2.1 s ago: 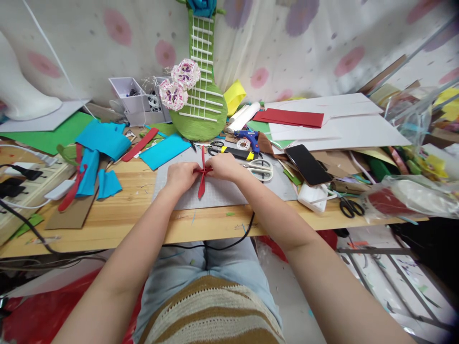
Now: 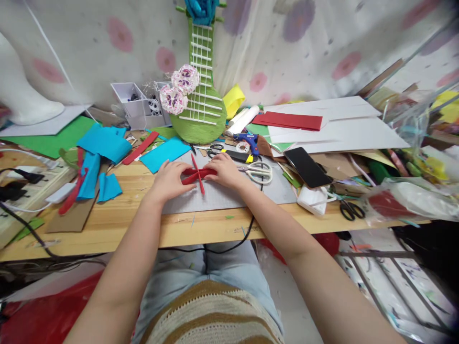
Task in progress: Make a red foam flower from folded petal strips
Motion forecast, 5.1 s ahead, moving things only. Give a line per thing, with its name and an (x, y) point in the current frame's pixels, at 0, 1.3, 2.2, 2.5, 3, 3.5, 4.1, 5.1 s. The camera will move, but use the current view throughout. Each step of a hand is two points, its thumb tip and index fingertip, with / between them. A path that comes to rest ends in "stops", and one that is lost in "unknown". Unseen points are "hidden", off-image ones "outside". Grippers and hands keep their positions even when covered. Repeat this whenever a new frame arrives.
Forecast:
wooden toothpick: hidden hidden hidden hidden (229, 167) (224, 164) (198, 177) (196, 183)
left hand: (195, 184)/(193, 170) (192, 174)/(193, 173) (177, 172)/(178, 170) (166, 168)/(170, 153) (145, 160)/(141, 151) (161, 163)/(162, 154) (171, 170)/(172, 163) (194, 185)/(194, 183)
right hand: (203, 178)/(203, 169) (211, 173)/(210, 172) (215, 171)/(211, 168) (219, 166)/(215, 157) (237, 162)/(235, 163) (228, 159)/(228, 159) (202, 177)/(201, 178) (200, 185)/(198, 185)

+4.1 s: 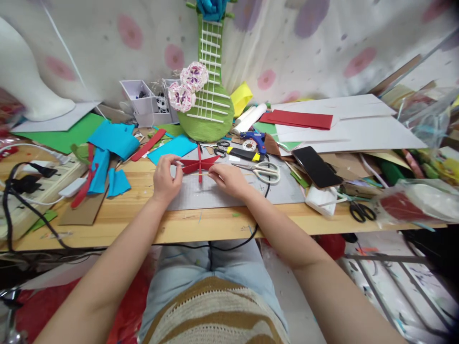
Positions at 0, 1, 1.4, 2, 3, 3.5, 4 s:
left hand: (178, 167)/(180, 160) (201, 182)/(201, 181) (198, 181)/(201, 178) (199, 180)/(201, 176) stops

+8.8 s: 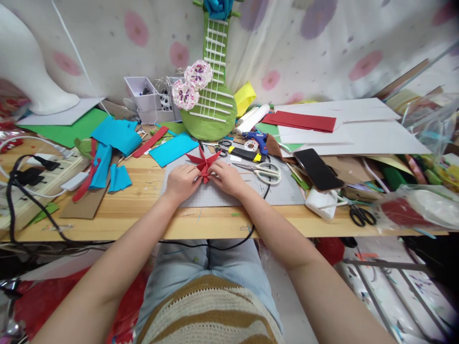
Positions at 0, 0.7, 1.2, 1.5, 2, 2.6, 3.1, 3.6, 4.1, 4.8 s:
left hand: (202, 175)/(199, 177) (202, 175)/(201, 177) (202, 174)/(201, 177) (204, 177)/(202, 175) (203, 177)/(204, 171) (202, 172)/(203, 166) (204, 174)/(201, 162) (201, 173)/(199, 163) (201, 174)/(198, 162) (201, 169)/(191, 155)
right hand: (209, 176)/(208, 176) (209, 177)/(210, 177) (211, 176)/(211, 177) (211, 176)/(211, 177) (211, 174)/(211, 175) (211, 170)/(211, 171) (212, 171)/(212, 171) (213, 171)/(213, 173) (212, 173)/(213, 176) (213, 167)/(214, 172)

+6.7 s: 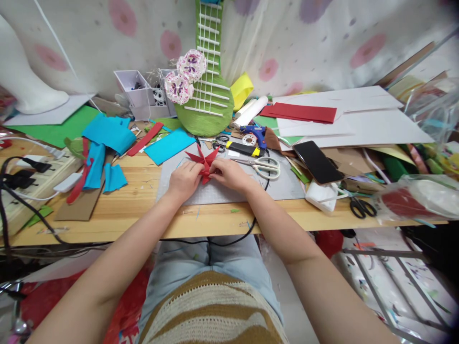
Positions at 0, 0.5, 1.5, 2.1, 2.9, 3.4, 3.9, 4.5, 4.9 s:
left hand: (201, 172)/(203, 172) (204, 177)/(202, 175) (206, 175)/(200, 175) (206, 175)/(201, 172) (207, 175)/(201, 173) (204, 172)/(200, 174) (205, 168)/(196, 164) (201, 170)/(198, 169) (200, 169)/(199, 165)
right hand: (211, 174)/(211, 175) (211, 175)/(211, 176) (212, 175)/(214, 176) (213, 173)/(215, 174) (213, 173)/(215, 174) (211, 172)/(213, 174) (211, 168)/(213, 169) (205, 167)/(205, 167) (206, 166)/(208, 167)

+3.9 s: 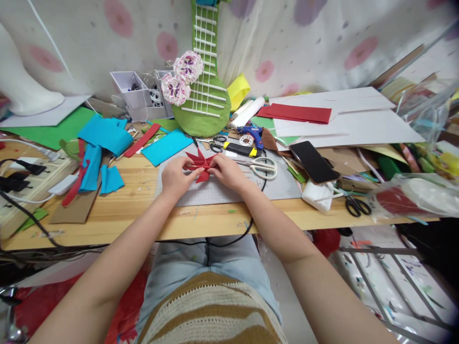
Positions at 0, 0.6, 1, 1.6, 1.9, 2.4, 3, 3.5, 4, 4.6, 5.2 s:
left hand: (202, 168)/(194, 165) (198, 171)/(195, 170) (197, 170)/(196, 165) (197, 169)/(192, 171) (197, 175)/(193, 174) (201, 173)/(197, 169) (201, 174)/(194, 175) (202, 176)/(196, 173) (202, 175)/(197, 176) (202, 174)/(197, 173) (198, 173)/(197, 171)

